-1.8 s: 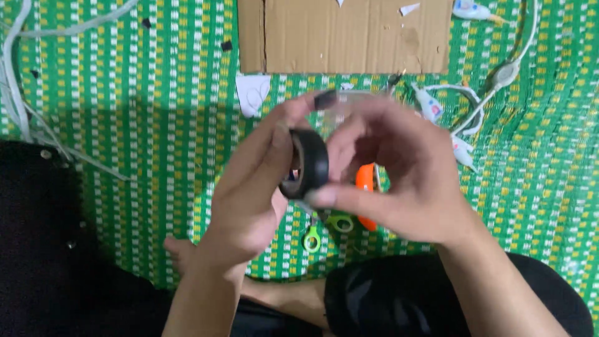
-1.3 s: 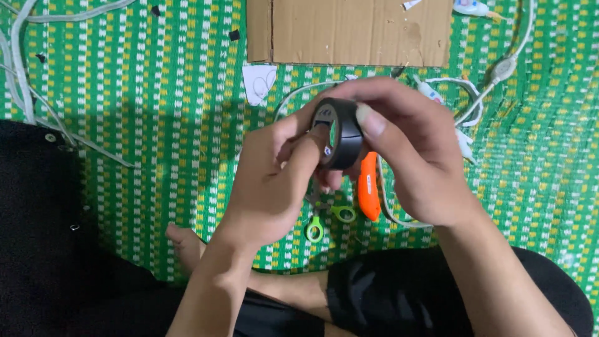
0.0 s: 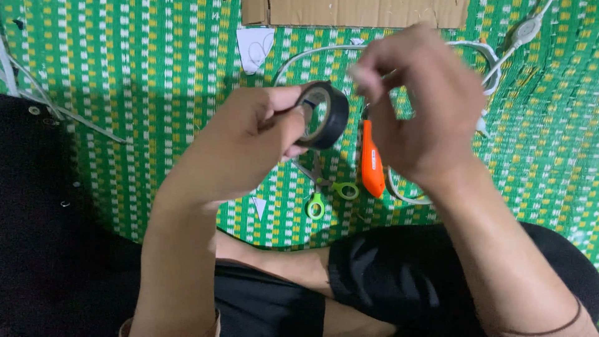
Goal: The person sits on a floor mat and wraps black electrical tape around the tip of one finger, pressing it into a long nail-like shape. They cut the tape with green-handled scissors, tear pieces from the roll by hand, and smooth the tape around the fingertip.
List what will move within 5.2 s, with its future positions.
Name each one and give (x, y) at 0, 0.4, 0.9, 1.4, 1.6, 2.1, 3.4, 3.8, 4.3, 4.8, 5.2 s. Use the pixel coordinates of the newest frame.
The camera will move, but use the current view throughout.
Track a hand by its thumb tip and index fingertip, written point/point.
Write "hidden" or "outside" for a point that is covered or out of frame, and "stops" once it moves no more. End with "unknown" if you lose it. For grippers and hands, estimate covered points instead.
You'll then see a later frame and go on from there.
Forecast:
black electrical tape roll: (322, 115) (302, 97) (304, 100) (308, 71) (311, 79) (298, 72) (305, 87) (313, 93) (309, 87) (303, 78) (308, 79)
longer piece of black tape: hidden hidden hidden hidden (300, 62) (285, 54) (295, 65) (303, 70) (296, 69) (291, 63) (296, 61)
left hand: (301, 119)/(328, 105) (291, 103)/(312, 116) (298, 103)/(312, 120) (301, 82)/(291, 41) (305, 88)/(298, 54) (290, 83)/(281, 48) (294, 94)/(296, 59) (301, 96)/(303, 63) (295, 94)/(300, 63) (300, 89)/(286, 59) (308, 86)/(294, 53)
right hand: (362, 62)/(365, 72) (324, 104)/(324, 75) (328, 88)/(333, 83) (344, 64)/(336, 63) (347, 62)/(332, 67) (343, 76)/(327, 66) (344, 100)/(336, 103) (351, 105)/(342, 102) (351, 100)/(343, 100) (340, 72)/(336, 102) (343, 73)/(344, 98)

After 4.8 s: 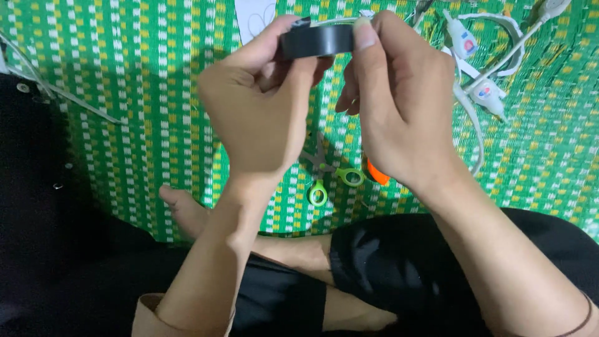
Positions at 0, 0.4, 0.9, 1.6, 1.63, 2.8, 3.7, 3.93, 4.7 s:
black electrical tape roll: (315, 41) (321, 43) (292, 40) (305, 54) (304, 54) (321, 72) (325, 81) (307, 91) (324, 98)
green-handled scissors: (326, 170) (326, 170) (326, 170) (326, 170) (326, 170) (326, 170) (326, 170) (326, 170) (360, 163)
longer piece of black tape: (301, 22) (308, 20) (277, 7) (299, 19) (297, 20) hidden hidden hidden hidden
left hand: (311, 56)/(295, 18) (320, 51)/(305, 11) (300, 30)/outside (315, 39)/(296, 11) (314, 40)/(294, 12) (267, 118)/outside (303, 66)/(314, 52) (295, 67)/(294, 57) (305, 87)/(310, 68)
right hand: (361, 32)/(353, 71) (363, 35)/(362, 66) (401, 54)/(381, 101) (349, 51)/(352, 65) (347, 54)/(351, 69) (341, 85)/(332, 47) (335, 101)/(317, 69) (320, 181)/(343, 146) (375, 201)/(369, 165)

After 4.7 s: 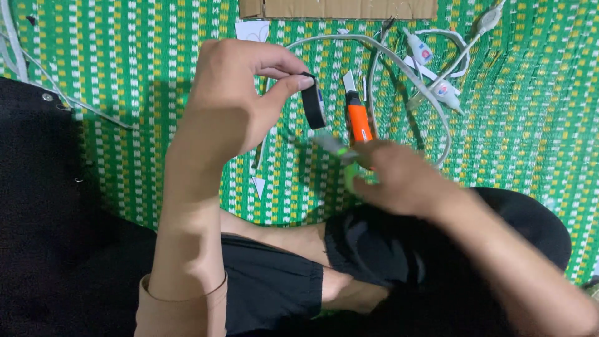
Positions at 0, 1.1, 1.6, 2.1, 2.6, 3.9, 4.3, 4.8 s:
black electrical tape roll: (314, 103) (339, 121) (336, 134) (329, 140) (332, 141) (352, 158) stops
green-handled scissors: (346, 157) (386, 124) (376, 131) (374, 137) (374, 138) (298, 156) stops
small piece of black tape: hidden hidden hidden hidden hidden (360, 68) (351, 63) (348, 68)
left hand: (302, 83)/(305, 70) (352, 98)/(355, 91) (352, 107)/(352, 97) (350, 113)/(352, 107) (346, 119)/(351, 109) (334, 58)/(354, 59) (339, 63)/(352, 64) (340, 66)/(348, 63)
right hand: (361, 187)/(354, 160) (414, 159)/(425, 162) (406, 167)/(421, 174) (390, 181)/(410, 185) (381, 185)/(410, 187) (331, 132)/(330, 138) (353, 72)/(359, 59) (354, 73)/(359, 71)

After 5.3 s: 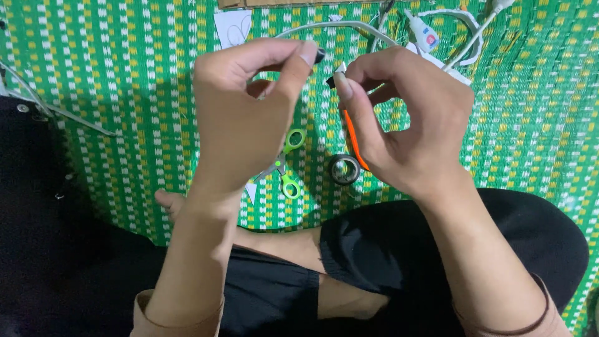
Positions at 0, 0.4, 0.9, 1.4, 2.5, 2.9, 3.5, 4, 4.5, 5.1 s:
longer piece of black tape: (319, 56) (328, 41) (341, 17) outside (271, 39) (320, 17) outside (338, 5) outside outside
small piece of black tape: (332, 81) (361, 67) (350, 75) (317, 44) (322, 42) (341, 36) (362, 50) (366, 47) (352, 53) (348, 82)
left hand: (311, 56)/(317, 54) (323, 88)/outside (332, 86)/(332, 10) (307, 60)/outside (316, 71)/(273, 39) (342, 84)/(330, 41) (343, 84)/(333, 12) (358, 102)/(362, 21) (323, 77)/outside (358, 96)/(353, 49)
right hand: (342, 79)/(349, 80) (381, 62)/(370, 67) (382, 53)/(359, 80) (425, 35)/(347, 43) (384, 83)/(320, 49) (407, 77)/(342, 44) (429, 58)/(356, 52) (438, 55)/(364, 53) (436, 53)/(361, 59) (431, 57)/(348, 95)

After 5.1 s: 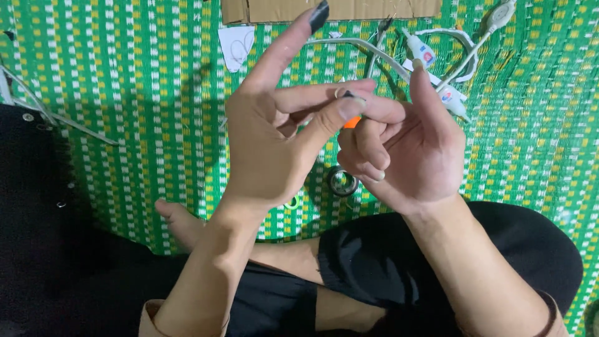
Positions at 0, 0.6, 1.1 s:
longer piece of black tape: (319, 16) (319, 21) (330, 26)
small piece of black tape: (349, 95) (353, 108) (355, 102)
left hand: (359, 108)/(355, 64) (351, 100)/(317, 21) (351, 95)/(322, 25)
right hand: (429, 72)/(350, 108) (438, 72)/(344, 105) (448, 70)/(349, 108)

